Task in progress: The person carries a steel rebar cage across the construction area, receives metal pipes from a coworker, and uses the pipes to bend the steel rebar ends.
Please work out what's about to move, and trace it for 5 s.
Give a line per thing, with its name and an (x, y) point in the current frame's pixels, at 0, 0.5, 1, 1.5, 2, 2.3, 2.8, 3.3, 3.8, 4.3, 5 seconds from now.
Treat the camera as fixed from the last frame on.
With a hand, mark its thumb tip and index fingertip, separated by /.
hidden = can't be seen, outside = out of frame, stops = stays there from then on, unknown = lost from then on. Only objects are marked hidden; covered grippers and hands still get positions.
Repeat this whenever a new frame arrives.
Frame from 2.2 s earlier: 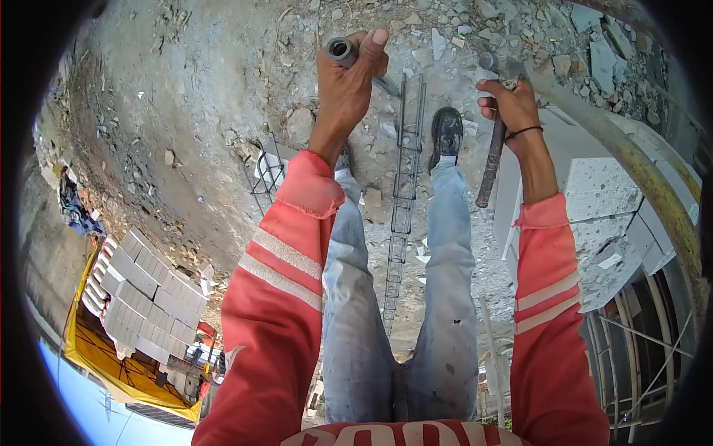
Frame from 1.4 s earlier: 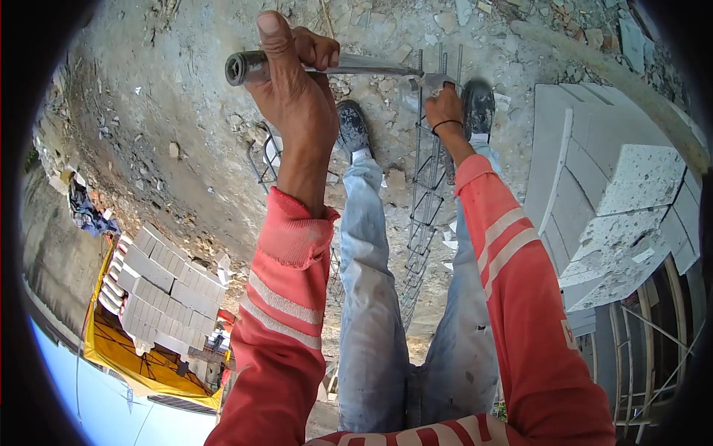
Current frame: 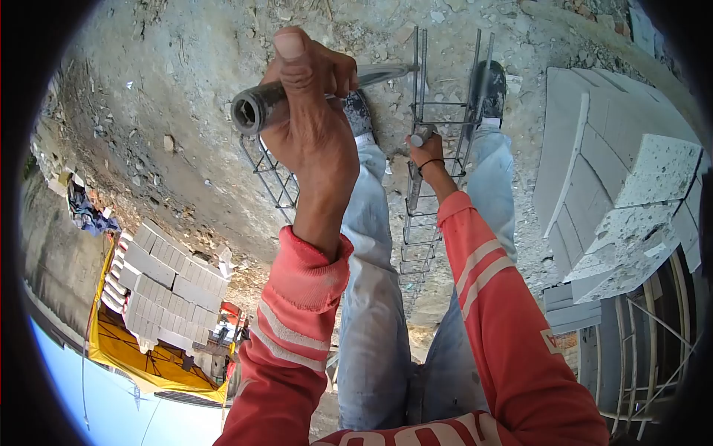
shiny steel pipe: (323, 87) (351, 146) (425, 107) (406, 103) (350, 91) (346, 99) (420, 160) (472, 154) (470, 97) (421, 56) (371, 59)
claw hammer with metal handle: (417, 169) (457, 174) (461, 171) (457, 162) (501, 140) (502, 83) (639, 172) (607, 319) (607, 272) (531, 41) (431, 20)
long steel rebar cage: (429, 195) (433, 196) (440, 192) (435, 197) (443, 141) stops
left hand: (275, 42)/(327, 79) (274, 132)/(340, 153) (404, 71)/(414, 117) (408, 64)/(410, 105) (391, 53)/(376, 107) (391, 50)/(373, 107) (435, 139)/(433, 159) (498, 108)/(471, 137) (523, 15)/(462, 54) outside/(417, 17) outside/(363, 7)
right hand: (405, 137)/(411, 134) (440, 143)/(427, 139) (440, 141)/(433, 139) (444, 135)/(447, 133) (505, 81)/(505, 87) (484, 23)/(496, 38) outside outside outside unknown

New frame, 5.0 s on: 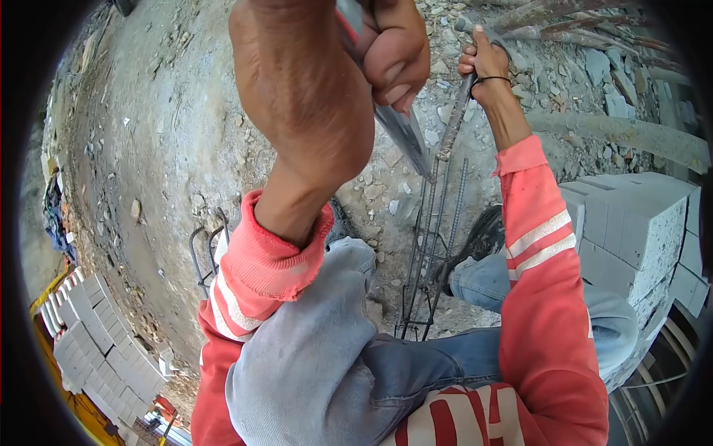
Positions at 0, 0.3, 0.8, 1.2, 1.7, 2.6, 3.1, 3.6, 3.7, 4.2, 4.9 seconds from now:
shiny steel pipe: (384, 100) (425, 66) (421, 57) (409, 62) (407, 75) (420, 64) (401, 56) (391, 64) (403, 68) (416, 80) (330, 92)
claw hammer with metal handle: (463, 91) (477, 79) (472, 78) (468, 83) (479, 86) (505, 85) (480, 88) (483, 82) (487, 82) (469, 89) (522, 57)
right hand: (476, 26)/(475, 42) (471, 32)/(467, 40) (454, 39)/(454, 40) (444, 47)/(445, 49) (453, 45)/(453, 46) (458, 65)/(467, 66) (446, 62)/(451, 61) (479, 60)/(482, 39) (473, 53)/(477, 33) (450, 53)/(444, 48) (478, 2)/outside

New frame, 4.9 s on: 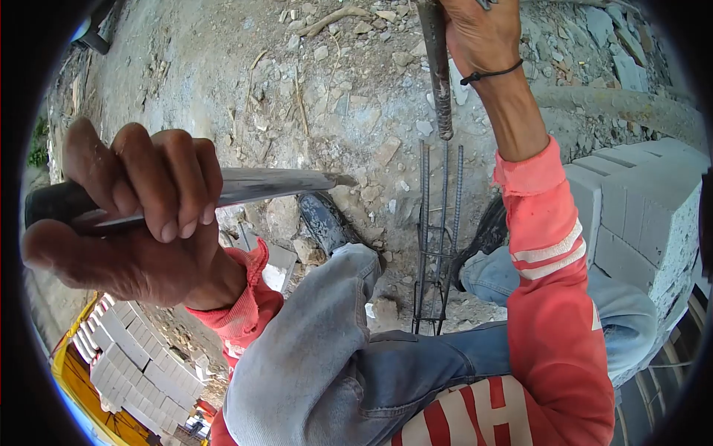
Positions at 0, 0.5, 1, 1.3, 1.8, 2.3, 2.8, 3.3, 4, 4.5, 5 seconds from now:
shiny steel pipe: (206, 192) (221, 172) (243, 165) (222, 172) (220, 149) (230, 142) (251, 126) (262, 129) (238, 114) (183, 153) hidden
claw hammer with metal handle: (437, 56) (397, 63) (412, 67) (456, 65) (495, 119) (495, 133) (498, 131) stops
right hand: outside outside outside outside (502, 57)/(505, 52) (488, 87)/(496, 75) (395, 108)/(367, 53) (298, 173)/(306, 156) (284, 184)/(341, 164) (253, 197)/(262, 168) (598, 270)/(589, 202)

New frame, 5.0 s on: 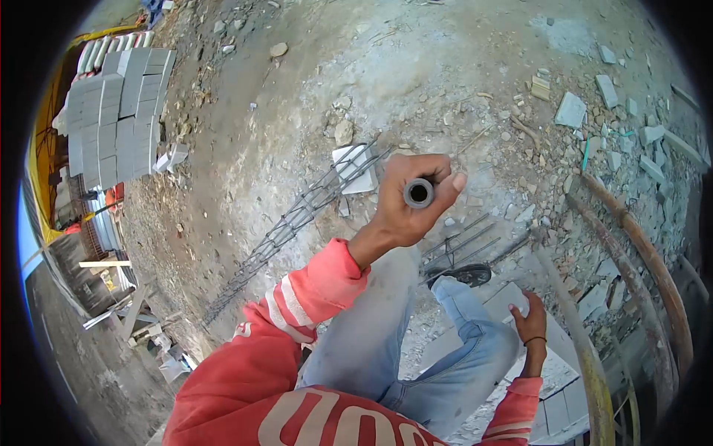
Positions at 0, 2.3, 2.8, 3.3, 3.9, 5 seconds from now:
shiny steel pipe: (419, 193) (233, 397) (218, 390) (201, 388) (204, 370) (189, 365)
rusty metal pipe with notched head: hidden (200, 325) (200, 325) (200, 325) (202, 325) (186, 367)
left hand: (462, 176)/(425, 195) (230, 394)/(233, 395) (217, 387)/(216, 388) (204, 389)/(203, 390) (208, 373)/(206, 373) (192, 368)/(191, 365)
right hand: (511, 309)/(523, 292) (180, 325)/(182, 325) (180, 344)/(182, 343) (183, 348)/(184, 347) (202, 327)/(203, 326) (186, 367)/(184, 364)

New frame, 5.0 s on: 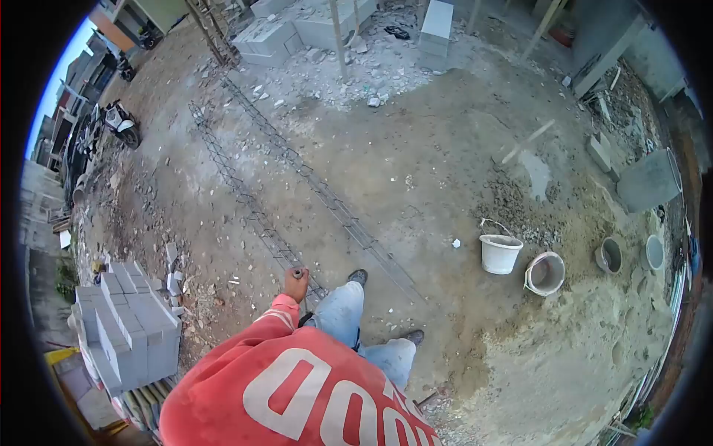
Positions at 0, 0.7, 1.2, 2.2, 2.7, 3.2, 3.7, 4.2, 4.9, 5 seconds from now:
shiny steel pipe: (297, 274) (258, 303) (209, 244) (176, 133) (160, 80) (181, 60) (193, 67) (189, 73) stops
rusty metal pipe with notched head: (427, 398) (425, 227) (298, 150) (217, 56) (205, 43) (212, 39) (210, 59) (220, 72) stops
long steel rebar cage: (312, 181) (312, 181) (312, 181) (312, 181) (312, 181) (312, 181) (312, 181) (312, 181) (212, 81) (211, 81)
left hand: (305, 269)/(302, 274) (258, 293)/(263, 303) (210, 238)/(213, 244) (178, 131)/(179, 132) (156, 82)/(158, 82) (177, 63)/(178, 63) (190, 67)/(192, 68) (185, 74)/(187, 75) stops
right hand: (420, 395)/(417, 406) (415, 211)/(422, 220) (298, 157)/(303, 161) (217, 61)/(220, 62) (206, 46)/(210, 47) (212, 43)/(215, 43) (208, 59)/(210, 59) (218, 74)/(221, 75) stops

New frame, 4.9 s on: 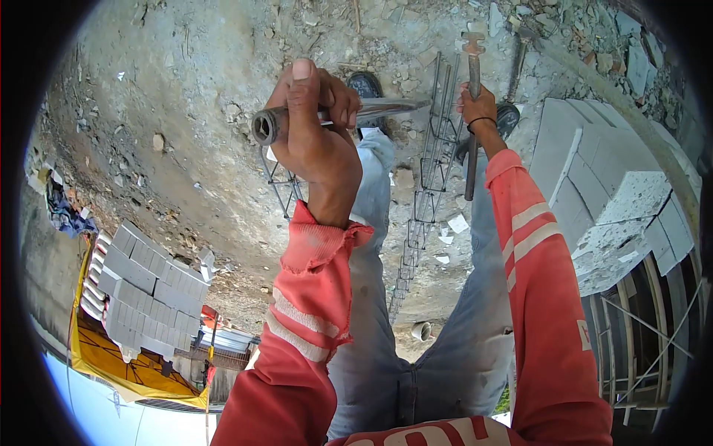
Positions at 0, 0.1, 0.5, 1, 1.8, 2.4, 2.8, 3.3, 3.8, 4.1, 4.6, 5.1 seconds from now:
shiny steel pipe: (340, 113) (331, 104) (324, 79) (408, 70) (538, 173) (559, 186) (545, 212) (533, 243) (542, 226) (533, 210) (529, 219) (517, 220)
rusty metal pipe with notched head: (474, 117) (478, 118) (479, 87) (490, 99) (545, 95) (560, 99) (576, 99) (531, 22) (492, 5) (488, 4) (489, 5) (493, 5)
long steel rebar cage: (423, 206) (421, 206) (412, 212) (455, 136) stops
left hand: (295, 64)/(325, 98) (293, 52)/(321, 89) (305, 19)/(322, 56) (418, 17)/(412, 59) (639, 143)/(595, 159) (636, 170)/(599, 170) (598, 205)/(556, 193) (576, 265)/(535, 217) (585, 245)/(538, 203) (567, 227)/(529, 194) (574, 229)/(528, 195) (544, 227)/(523, 199)
right hand: (461, 89)/(460, 87) (463, 90)/(462, 89) (460, 89)/(469, 90) (465, 94)/(470, 95) (555, 61)/(547, 72) (599, 77)/(582, 82) (627, 90)/(607, 86) outside outside outside outside outside

